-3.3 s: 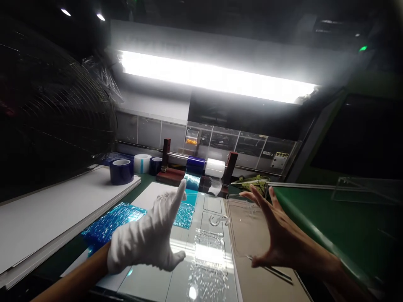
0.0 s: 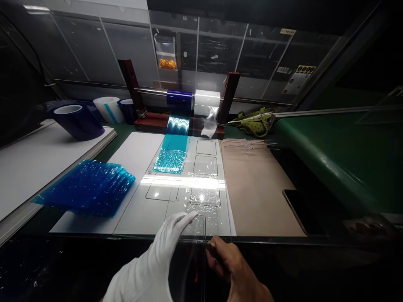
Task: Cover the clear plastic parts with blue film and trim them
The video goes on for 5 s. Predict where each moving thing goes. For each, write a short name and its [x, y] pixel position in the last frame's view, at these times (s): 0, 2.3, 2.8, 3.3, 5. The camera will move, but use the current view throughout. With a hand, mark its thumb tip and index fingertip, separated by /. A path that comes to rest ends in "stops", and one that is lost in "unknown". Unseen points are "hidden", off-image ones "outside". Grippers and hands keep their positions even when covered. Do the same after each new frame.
slim trimming knife: [210, 250] [258, 194] stops
clear plastic part: [189, 260] [102, 293] [97, 301] outside hidden
left hand: [182, 237]/[194, 212] [80, 282]/[121, 269] [81, 281]/[116, 270] outside/[136, 264] unknown

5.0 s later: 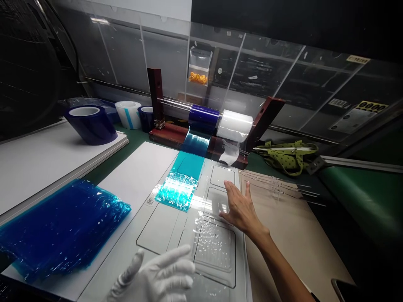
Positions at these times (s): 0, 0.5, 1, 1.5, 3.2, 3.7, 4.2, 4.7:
slim trimming knife: [294, 276] [294, 276] [294, 276] [294, 276] [226, 267] [249, 278] [274, 292] outside
blue film strip on roll: [183, 174] [185, 176] [180, 188] [172, 205] [165, 221] stops
right hand: [223, 211]/[224, 181] [223, 241]/[240, 204] [235, 232]/[233, 215] [165, 290]/outside [209, 266]/[207, 269] [235, 276]/[234, 285] [256, 286]/[255, 296] outside

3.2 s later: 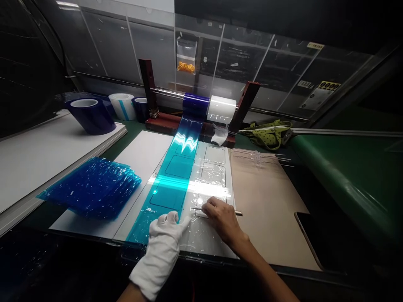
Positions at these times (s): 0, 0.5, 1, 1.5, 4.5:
slim trimming knife: [219, 211] [236, 217] [254, 223] [260, 251] [262, 200]
right hand: [206, 208]/[205, 212] [225, 212]/[225, 219] [240, 216]/[239, 223] [255, 248]/[252, 253] [250, 194]/[248, 199]

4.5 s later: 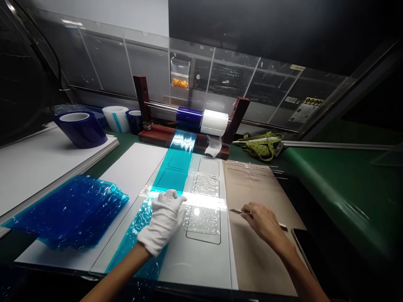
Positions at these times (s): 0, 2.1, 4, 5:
slim trimming knife: [257, 218] [210, 235] hidden [212, 198]
left hand: [186, 204]/[185, 199] [140, 214]/[139, 217] unknown
right hand: [244, 211]/[243, 216] [207, 234]/[205, 236] unknown

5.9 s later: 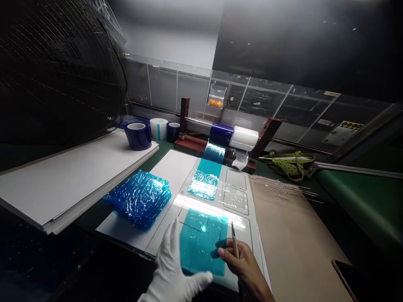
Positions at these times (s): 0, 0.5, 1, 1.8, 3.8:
slim trimming knife: [236, 249] [248, 249] [256, 229] [254, 220] hidden
blue film-covered plastic part: [203, 242] [147, 185] hidden hidden hidden
left hand: [204, 264]/[177, 221] [131, 175]/[131, 175] [180, 181]/[169, 160] [240, 207]/[238, 189] unknown
right hand: [217, 247]/[218, 252] [230, 241]/[226, 239] [256, 226]/[252, 225] [259, 213]/[255, 217] unknown

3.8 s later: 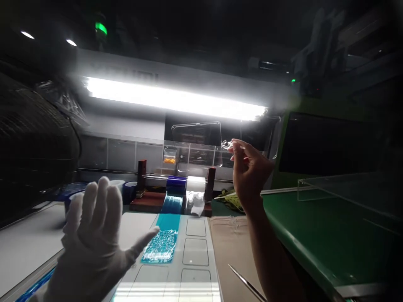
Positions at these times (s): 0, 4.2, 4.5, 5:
clear plastic part: [196, 144] outside outside hidden
clear plastic part: [259, 140] outside outside [239, 251]
right hand: [236, 145]/[231, 143] outside/[215, 264] outside/[225, 282] [241, 264]/[242, 235]

